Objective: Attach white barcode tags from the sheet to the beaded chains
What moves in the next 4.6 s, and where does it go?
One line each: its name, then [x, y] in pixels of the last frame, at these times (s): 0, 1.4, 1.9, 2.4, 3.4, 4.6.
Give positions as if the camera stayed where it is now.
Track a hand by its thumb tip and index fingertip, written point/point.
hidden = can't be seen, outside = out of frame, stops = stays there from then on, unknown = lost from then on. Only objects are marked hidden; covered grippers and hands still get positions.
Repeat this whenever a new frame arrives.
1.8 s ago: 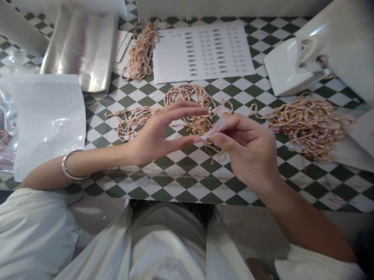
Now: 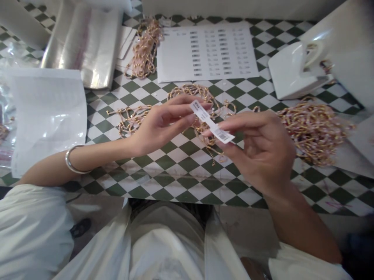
white barcode tag: [212, 123] [221, 118] [212, 123] [208, 124] stops
left hand: [197, 116]/[217, 114] [210, 144]/[237, 109] [206, 140]/[229, 102] [208, 136]/[228, 103] [205, 131]/[218, 98] [206, 129]/[223, 103]
right hand: [217, 141]/[222, 126] [223, 115]/[213, 136] [222, 119]/[213, 143] [217, 120]/[198, 141] [218, 120]/[195, 132] [215, 122]/[197, 134]

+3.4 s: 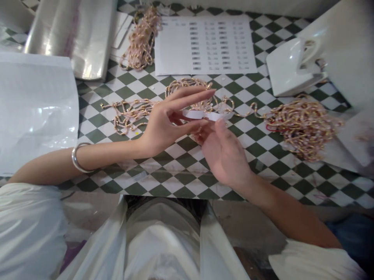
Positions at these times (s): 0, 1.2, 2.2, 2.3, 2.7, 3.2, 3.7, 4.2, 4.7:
white barcode tag: [206, 115] [207, 117] [200, 118] [200, 118] [206, 119] [206, 122] [206, 127] [208, 130] [215, 126]
pink and gold beaded chain: [202, 131] [202, 132] [204, 131] [204, 130] [213, 128] [209, 130] [208, 117] stops
left hand: [205, 126]/[220, 91] [206, 124]/[225, 96] [203, 124]/[221, 96] [203, 126]/[223, 95] [201, 124]/[236, 78] [199, 127]/[235, 69] [198, 127]/[209, 124] [201, 133]/[208, 132] [204, 133]/[206, 129]
right hand: [219, 114]/[195, 126] [215, 116]/[197, 128] [205, 122]/[193, 121] [206, 121]/[194, 123] [211, 116]/[198, 125] [211, 119]/[203, 131] [210, 124]/[202, 139] [207, 126]/[200, 147] [209, 130]/[191, 140]

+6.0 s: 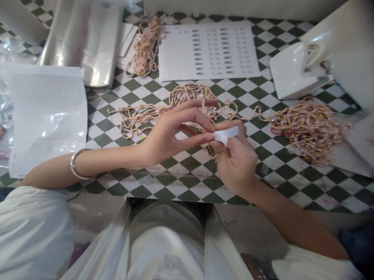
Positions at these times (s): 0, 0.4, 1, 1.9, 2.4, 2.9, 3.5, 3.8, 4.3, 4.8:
white barcode tag: [223, 135] [222, 135] [223, 136] [219, 129] [218, 131] [218, 130] [217, 133] [212, 133] stops
pink and gold beaded chain: [209, 128] [208, 127] [211, 131] [210, 138] [210, 140] [210, 140] [211, 145] stops
left hand: [212, 138]/[212, 136] [208, 138]/[207, 135] [210, 135]/[201, 134] [210, 134]/[216, 131] [213, 136]/[215, 133] [212, 137]/[214, 139] [215, 138]/[220, 149] [213, 136]/[220, 144] [208, 137]/[222, 132] [209, 139]/[219, 133]
right hand: [210, 137]/[207, 145] [207, 136]/[203, 136] [212, 137]/[242, 125] [224, 129]/[229, 127] [225, 128]/[229, 127] [225, 127]/[231, 126] [222, 129]/[228, 130] [217, 130]/[223, 133] [218, 129]/[226, 133] [218, 128]/[225, 122]

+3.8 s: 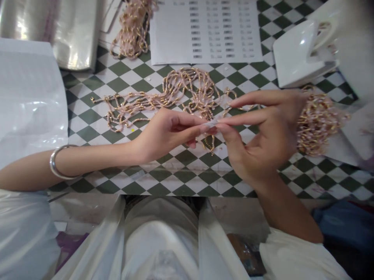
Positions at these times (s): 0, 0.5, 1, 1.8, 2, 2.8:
white barcode tag: [212, 124] [211, 123] [210, 125] [232, 126] [205, 133] hidden
pink and gold beaded chain: [209, 137] [209, 137] [211, 137] [218, 130] [213, 126] [235, 138]
left hand: [212, 126]/[219, 136] [206, 128]/[223, 122] [207, 131]/[218, 124] [217, 138]/[214, 132] [195, 126]/[200, 122] unknown
right hand: [216, 120]/[224, 123] [218, 118]/[227, 124] [217, 118]/[227, 110] [235, 125]/[245, 130] [216, 142]/[209, 146] [193, 149]/[178, 145]

